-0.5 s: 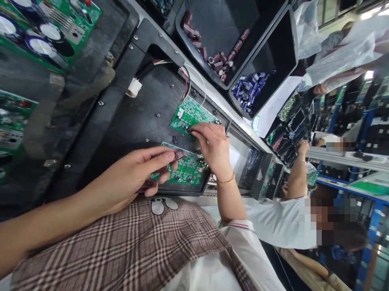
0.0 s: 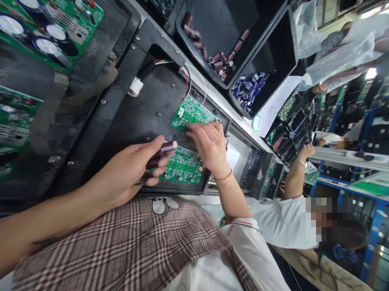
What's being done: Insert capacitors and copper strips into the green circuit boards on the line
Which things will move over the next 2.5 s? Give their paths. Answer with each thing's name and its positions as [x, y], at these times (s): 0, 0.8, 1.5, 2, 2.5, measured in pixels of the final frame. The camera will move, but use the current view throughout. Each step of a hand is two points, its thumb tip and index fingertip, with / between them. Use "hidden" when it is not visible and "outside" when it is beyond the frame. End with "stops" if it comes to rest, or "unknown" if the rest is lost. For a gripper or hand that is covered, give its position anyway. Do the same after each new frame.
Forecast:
handful of brown capacitors: [162, 153] [157, 157] [174, 192] [165, 214] [163, 211]
brown capacitor: [187, 129] [191, 130] [195, 131] stops
brown capacitor: [170, 145] [180, 120] [182, 124] stops
brown capacitor: hidden hidden [185, 172] [187, 182] hidden
left hand: [168, 139]/[169, 156] [166, 143]/[172, 149] [185, 177]/[187, 191] [174, 210]/[181, 204] [169, 206]/[173, 206]
right hand: [190, 133]/[186, 127] [181, 123]/[178, 122] [188, 180]/[183, 172] [190, 186]/[186, 181] [176, 205]/[177, 190]

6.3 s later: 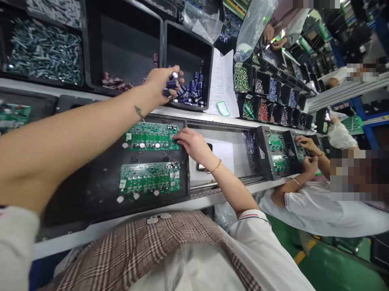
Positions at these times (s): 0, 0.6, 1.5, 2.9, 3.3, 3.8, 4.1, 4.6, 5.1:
handful of blue capacitors: [173, 84] [149, 178] [152, 173] [153, 186] [151, 184] [148, 179] [149, 179] [148, 178] [147, 192]
blue capacitor: hidden hidden hidden [168, 163] [180, 139] [181, 139] [179, 140] [175, 145] [175, 145]
blue capacitor: hidden hidden hidden hidden hidden [165, 160] [163, 157] [163, 158] [180, 146]
left hand: [180, 70]/[185, 77] [163, 156]/[171, 156] [161, 157]/[166, 156] [170, 160]/[169, 164] [163, 166]/[170, 164] [163, 163]/[167, 160] [161, 159]/[168, 164] [161, 162]/[164, 160] [165, 176]/[169, 170]
right hand: [178, 140]/[171, 141] [175, 137]/[169, 140] [171, 150]/[166, 147] [177, 163]/[164, 157] [181, 139]/[178, 139] [178, 138]/[179, 140] [179, 139]/[178, 140] [175, 141]/[177, 139] [183, 147]/[179, 143]

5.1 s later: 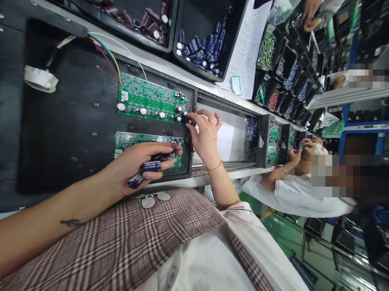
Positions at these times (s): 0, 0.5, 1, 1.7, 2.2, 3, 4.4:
handful of blue capacitors: [150, 167] [135, 180] [151, 212] [149, 209] [149, 208] [159, 200] [159, 197]
blue capacitor: hidden [158, 157] [185, 164] [177, 156] stops
blue capacitor: hidden hidden hidden hidden hidden [168, 188] [183, 158]
left hand: [170, 151]/[177, 146] [158, 156]/[167, 158] [176, 189]/[179, 196] [173, 192]/[176, 188] [171, 177]/[171, 189] [169, 184]/[177, 189] [176, 183]/[174, 186]
right hand: [190, 122]/[186, 117] [187, 122]/[183, 121] [186, 169]/[179, 163] [179, 159]/[173, 154] [174, 187]/[166, 176] [174, 170]/[174, 164] [186, 159]/[182, 157]

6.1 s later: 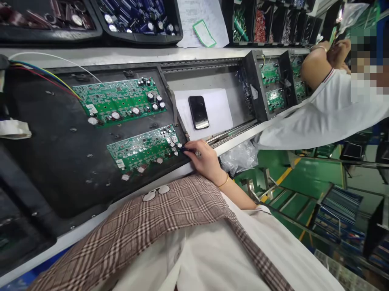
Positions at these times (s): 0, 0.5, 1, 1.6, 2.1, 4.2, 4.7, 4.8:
right hand: [186, 152]/[184, 151] [182, 154]/[180, 154] [173, 138]/[162, 126] [121, 120]/[129, 119] [153, 86]/[153, 86] [183, 134]/[179, 135] [177, 132]/[175, 136] [177, 131]/[176, 136]

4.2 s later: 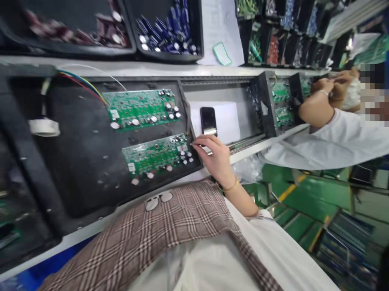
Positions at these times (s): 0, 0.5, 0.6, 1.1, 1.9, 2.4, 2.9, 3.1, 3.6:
bunch of copper strips: hidden hidden hidden [118, 154] [75, 139] [71, 141] [68, 146] [67, 150] [46, 150]
copper strip: hidden hidden hidden [142, 153] [95, 130] [93, 130] [99, 146] [103, 150] [128, 161]
right hand: [195, 145]/[192, 146] [189, 142]/[188, 146] [189, 141]/[188, 145] [184, 142]/[178, 144] [134, 100]/[127, 108] [119, 120]/[115, 119] [139, 112]/[136, 120] [139, 112]/[138, 123] [116, 149]/[113, 154]

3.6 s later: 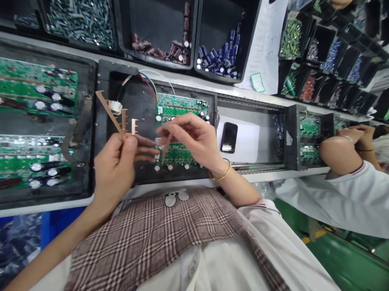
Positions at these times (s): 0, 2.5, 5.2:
black tray with two circuit boards: [309, 140] [309, 145] [240, 141]
left hand: [140, 139]/[144, 144] outside unknown
right hand: [163, 133]/[158, 137] [292, 155]/[285, 149] [135, 114]/[132, 113]

